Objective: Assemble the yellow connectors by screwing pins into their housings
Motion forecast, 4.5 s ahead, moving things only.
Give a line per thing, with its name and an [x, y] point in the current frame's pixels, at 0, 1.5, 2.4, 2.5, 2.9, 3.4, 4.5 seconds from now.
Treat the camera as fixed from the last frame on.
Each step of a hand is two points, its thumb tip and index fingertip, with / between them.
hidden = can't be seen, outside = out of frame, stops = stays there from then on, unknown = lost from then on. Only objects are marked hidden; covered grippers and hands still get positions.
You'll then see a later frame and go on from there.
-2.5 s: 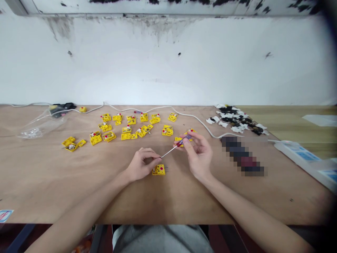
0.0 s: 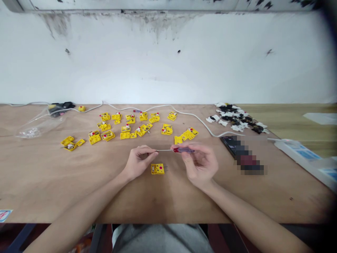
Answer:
small purple and red screwdriver: [175, 150] [170, 153] [161, 152] [162, 151] [165, 153] [168, 154] [163, 162]
left hand: [159, 153]/[159, 155] [162, 176]/[159, 167] stops
right hand: [183, 153]/[189, 148] [171, 153]/[174, 142] [162, 152]/[157, 146] [160, 152]/[158, 146] [165, 154]/[159, 144] [163, 155]/[160, 154] [175, 161]/[170, 158]

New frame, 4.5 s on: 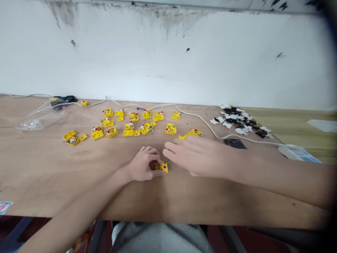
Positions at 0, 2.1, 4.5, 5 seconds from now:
right hand: [181, 161]/[175, 158] [173, 159]/[171, 157] [174, 161]/[176, 163] [177, 162]/[178, 165]

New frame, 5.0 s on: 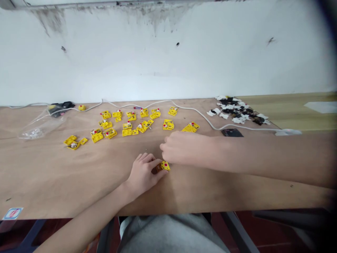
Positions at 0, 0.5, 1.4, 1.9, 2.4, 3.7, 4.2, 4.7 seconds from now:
left hand: [167, 170]/[163, 165] [167, 170]/[163, 165] [167, 171]/[164, 164] [162, 174]/[160, 161] [159, 172]/[159, 165] [160, 172]/[158, 166] [161, 173]/[157, 168] [159, 169]/[156, 157]
right hand: [175, 156]/[177, 159] [170, 161]/[171, 161] [175, 151]/[178, 155] [178, 156]/[175, 152] [172, 161]/[173, 158] [179, 154]/[176, 156] [169, 160]/[169, 159] unknown

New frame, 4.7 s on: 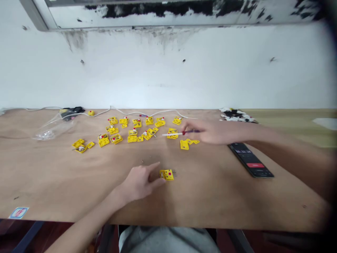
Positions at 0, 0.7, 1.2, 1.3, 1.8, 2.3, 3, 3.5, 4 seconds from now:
small purple and red screwdriver: hidden [209, 128] [186, 145] [185, 145] [185, 145] [184, 146] [187, 153] stops
yellow connector housing with pins: [166, 175] [166, 175] [166, 175] [166, 175] [166, 175] [166, 175] [166, 175] [165, 167] [164, 166]
tiny metal screw: [143, 162] [158, 158] [169, 155] [168, 155] [168, 155] [168, 156] hidden hidden hidden
left hand: [162, 178]/[160, 165] [158, 153]/[158, 156] [167, 157]/[166, 160] [167, 157]/[166, 160] [166, 158]/[166, 160] [166, 158]/[166, 160] [169, 182]/[168, 172] [168, 172]/[167, 165] [168, 171]/[166, 164]

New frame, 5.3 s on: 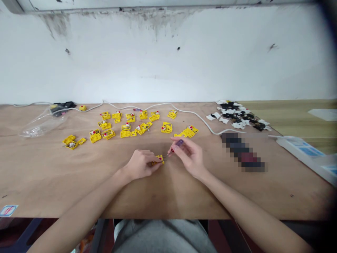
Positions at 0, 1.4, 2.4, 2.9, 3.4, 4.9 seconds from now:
small purple and red screwdriver: [174, 148] [173, 152] [164, 149] [167, 145] [170, 146] [169, 148]
left hand: [160, 163]/[162, 164] [161, 162]/[161, 162] [163, 163]/[162, 156] stops
right hand: [173, 147]/[171, 140] [171, 155]/[167, 146] [165, 150]/[159, 146] [167, 147]/[161, 137] [166, 147]/[161, 140] [168, 150]/[163, 146]

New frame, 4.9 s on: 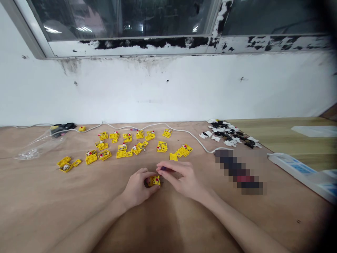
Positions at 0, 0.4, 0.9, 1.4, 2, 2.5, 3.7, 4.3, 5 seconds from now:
small purple and red screwdriver: [163, 169] [164, 165] [165, 167] [161, 175] [161, 171] [167, 164] [168, 177] [170, 170] [176, 161]
flat yellow connector cover: [173, 157] [173, 157] [173, 157] [173, 157] [173, 157] [173, 157] [173, 157] [173, 157] [163, 161]
left hand: [158, 186]/[159, 177] [158, 186]/[159, 177] [159, 186]/[159, 178] [158, 184]/[158, 181] [157, 185]/[156, 182] [158, 185]/[158, 177] [123, 179]/[128, 175] [133, 175]/[133, 177] [146, 173]/[148, 164]
right hand: [162, 172]/[157, 167] [162, 168]/[159, 160] [161, 167]/[159, 168] [158, 176]/[154, 177] [159, 173]/[156, 172] [165, 166]/[163, 158] [161, 184]/[160, 176] [162, 174]/[162, 167] [168, 158]/[165, 161]

